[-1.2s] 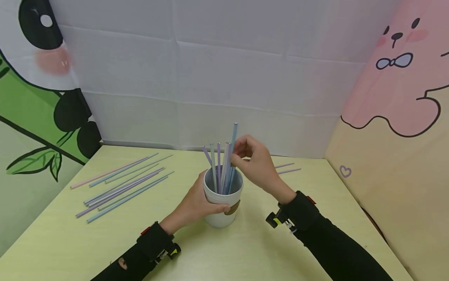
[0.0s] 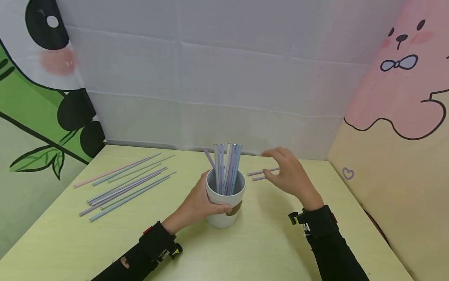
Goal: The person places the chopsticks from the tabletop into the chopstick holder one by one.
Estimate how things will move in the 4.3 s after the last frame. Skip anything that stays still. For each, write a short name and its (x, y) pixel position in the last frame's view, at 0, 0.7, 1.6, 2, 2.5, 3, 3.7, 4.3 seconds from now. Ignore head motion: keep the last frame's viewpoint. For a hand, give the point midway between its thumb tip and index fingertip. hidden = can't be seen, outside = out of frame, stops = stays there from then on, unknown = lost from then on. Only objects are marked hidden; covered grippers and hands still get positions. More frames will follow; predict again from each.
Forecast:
purple chopstick: (262, 178) (262, 178) (278, 174) (283, 184) (286, 192) (278, 167) (262, 129) (239, 147)
right hand: (257, 162) (263, 172) (261, 184) (265, 192) (265, 194) (267, 161) (263, 124) (232, 145)

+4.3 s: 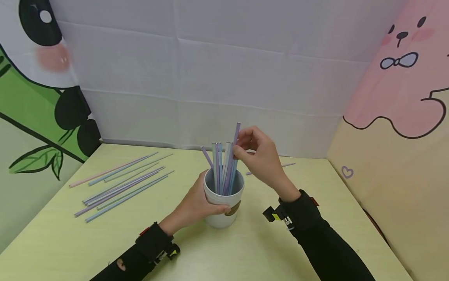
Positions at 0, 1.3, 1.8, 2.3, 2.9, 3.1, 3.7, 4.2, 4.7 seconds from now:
purple chopstick: (284, 165) (284, 165) (284, 165) (268, 173) (273, 182) (274, 187) (275, 178) (274, 142) (259, 136)
right hand: (229, 145) (254, 151) (257, 163) (258, 172) (260, 179) (261, 182) (263, 167) (266, 124) (252, 123)

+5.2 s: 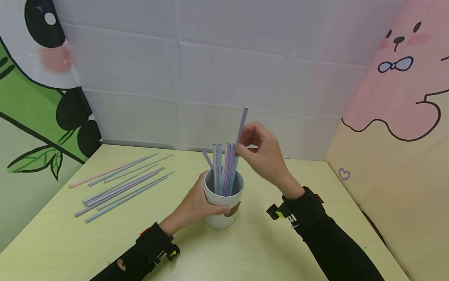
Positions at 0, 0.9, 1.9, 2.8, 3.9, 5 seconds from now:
purple chopstick: (237, 148) (230, 168) hidden hidden hidden hidden
blue chopstick: (128, 199) (128, 199) (128, 199) (128, 199) (138, 197) (214, 236)
left hand: (216, 187) (216, 187) (216, 187) (140, 195) (119, 206) (195, 235)
right hand: (233, 142) (228, 154) (242, 165) (243, 194) (251, 214) (220, 233)

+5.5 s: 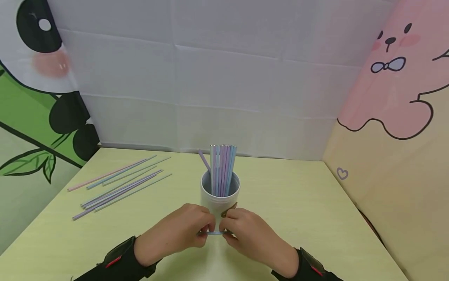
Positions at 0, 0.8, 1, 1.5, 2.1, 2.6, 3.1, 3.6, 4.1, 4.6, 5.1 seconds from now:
blue chopstick: (216, 233) (234, 167) (245, 137) (238, 148) (225, 172) hidden hidden hidden hidden hidden hidden
pale green chopstick: (133, 192) (133, 192) (133, 192) (133, 192) (133, 192) (133, 192) (133, 192) (133, 192) (131, 195) (138, 200) (152, 187)
left hand: (199, 233) (188, 180) (195, 185) (206, 189) (206, 190) (207, 190) (183, 186) (133, 193) (122, 199) (124, 203) (130, 194)
right hand: (217, 232) (233, 179) (236, 156) (229, 154) (223, 165) (231, 165) (235, 178) (234, 198) (237, 206) (238, 207) (239, 202)

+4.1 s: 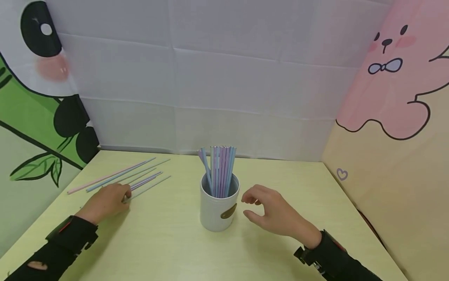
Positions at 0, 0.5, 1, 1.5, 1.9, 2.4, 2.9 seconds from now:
pale green chopstick: (133, 196) (140, 201) (153, 186) (182, 188) (205, 195) (215, 194) (218, 187)
left hand: (123, 201) (125, 205) (132, 195) (149, 195) (186, 194) (197, 195) (178, 152)
right hand: (238, 207) (239, 207) (239, 203) (232, 189) (212, 193) (214, 194) (221, 187)

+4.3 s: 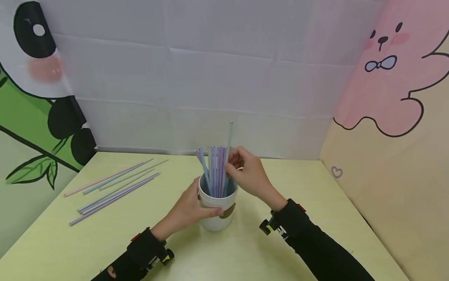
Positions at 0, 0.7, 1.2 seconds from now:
pale green chopstick: (227, 158) (229, 172) hidden
left hand: (211, 190) (212, 190) (186, 192)
right hand: (221, 164) (225, 164) (232, 173)

